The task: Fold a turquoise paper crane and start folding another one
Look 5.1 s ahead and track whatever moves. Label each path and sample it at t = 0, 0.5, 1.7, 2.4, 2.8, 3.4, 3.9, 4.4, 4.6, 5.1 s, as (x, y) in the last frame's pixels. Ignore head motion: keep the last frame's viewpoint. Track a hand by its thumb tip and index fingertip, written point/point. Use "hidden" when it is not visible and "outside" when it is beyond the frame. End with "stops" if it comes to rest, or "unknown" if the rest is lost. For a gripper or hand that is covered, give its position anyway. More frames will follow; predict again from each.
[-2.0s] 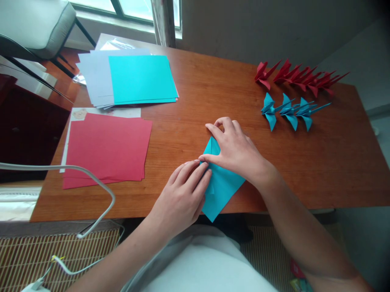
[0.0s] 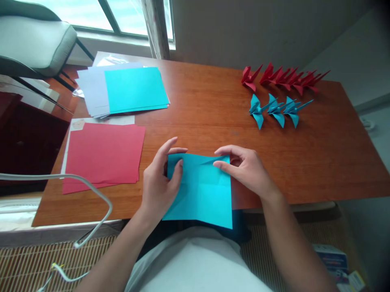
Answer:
turquoise folded paper square: (199, 188) (201, 182) (191, 185) stops
left hand: (181, 161)/(176, 139) (190, 173)/(194, 162) (187, 170)/(184, 153) (185, 169)/(184, 153) (191, 186)/(195, 166) stops
right hand: (215, 160)/(215, 155) (218, 162)/(221, 164) (207, 191)/(195, 186) (206, 191)/(197, 187) (207, 191)/(197, 186) (207, 195)/(196, 189) (187, 150)/(186, 149) (182, 141)/(187, 143) (182, 139)/(186, 142) (196, 158)/(197, 156)

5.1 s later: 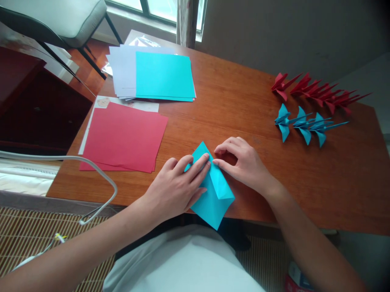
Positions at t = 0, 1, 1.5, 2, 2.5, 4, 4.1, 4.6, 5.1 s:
right hand: (215, 158)/(216, 156) (204, 143)/(211, 144) (207, 144)/(215, 144) (210, 150)/(218, 150) (200, 135)/(209, 137) (203, 132)/(208, 136) (203, 137)/(209, 139) (210, 161)/(216, 151) (214, 165)/(218, 152)

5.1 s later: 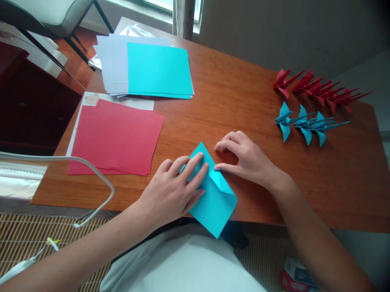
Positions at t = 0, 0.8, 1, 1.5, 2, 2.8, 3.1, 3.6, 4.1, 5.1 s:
left hand: (201, 189)/(208, 166) (202, 189)/(202, 165) (203, 190)/(203, 168) (202, 187)/(205, 167) (195, 173)/(190, 164) (200, 188)/(210, 163) (196, 192)/(212, 171) (199, 200)/(211, 176) (209, 211)/(213, 177) (207, 210)/(212, 177)
right hand: (214, 166)/(217, 153) (208, 136)/(209, 128) (216, 170)/(215, 153) (225, 170)/(216, 159) (214, 181)/(217, 161) (211, 171)/(211, 152) (212, 165)/(213, 146) (219, 171)/(210, 153) (217, 170)/(210, 153) (216, 146)/(219, 143)

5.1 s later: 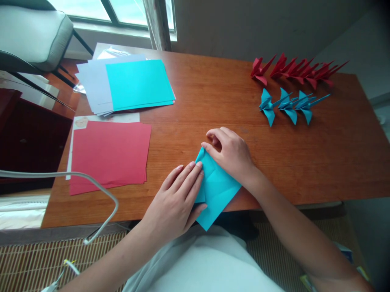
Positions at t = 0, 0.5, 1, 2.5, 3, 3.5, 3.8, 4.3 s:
left hand: (206, 206)/(206, 173) (206, 205)/(206, 174) (206, 205)/(206, 174) (207, 206)/(205, 174) (210, 211)/(205, 173) (210, 213)/(205, 174) (210, 211)/(206, 174) (210, 210)/(206, 174)
right hand: (205, 144)/(208, 140) (204, 140)/(208, 141) (201, 145)/(208, 142) (198, 158)/(204, 141) (195, 158)/(195, 138) (197, 154)/(194, 138) (203, 144)/(201, 137) (202, 136)/(205, 129)

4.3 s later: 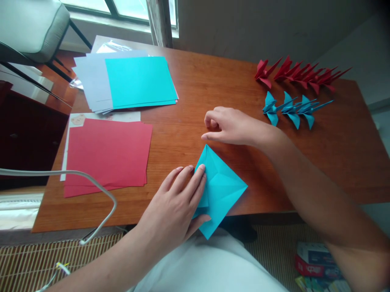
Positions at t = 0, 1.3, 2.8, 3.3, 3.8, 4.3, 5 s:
turquoise folded paper square: (211, 190) (211, 189) (211, 190) (211, 189) (210, 199) (207, 203) (206, 201)
left hand: (211, 214)/(208, 177) (211, 213)/(207, 176) (211, 215)/(209, 179) (208, 208)/(209, 180) (191, 199)/(203, 186) (185, 201)/(201, 189) (191, 203)/(199, 191)
right hand: (205, 138)/(208, 131) (207, 139)/(204, 139) (199, 160)/(196, 146) (213, 128)/(215, 125) (213, 157)/(212, 153) (217, 164)/(212, 157) (202, 172)/(209, 156)

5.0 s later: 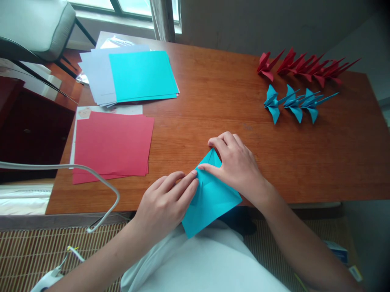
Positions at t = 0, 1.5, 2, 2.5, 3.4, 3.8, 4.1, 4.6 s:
turquoise folded paper square: (204, 191) (208, 179) (208, 177) (207, 177) (206, 177) stops
left hand: (190, 192)/(198, 182) (192, 158)/(187, 131) (194, 172)/(197, 158) (195, 173)/(196, 154) (199, 169)/(200, 151) (200, 168)/(198, 148) stops
right hand: (201, 164)/(209, 148) (229, 150)/(232, 150) (230, 151)/(231, 155) (220, 156)/(230, 154) (230, 174)/(219, 160) (227, 174)/(211, 160) (227, 176)/(210, 166) (222, 179)/(209, 175)

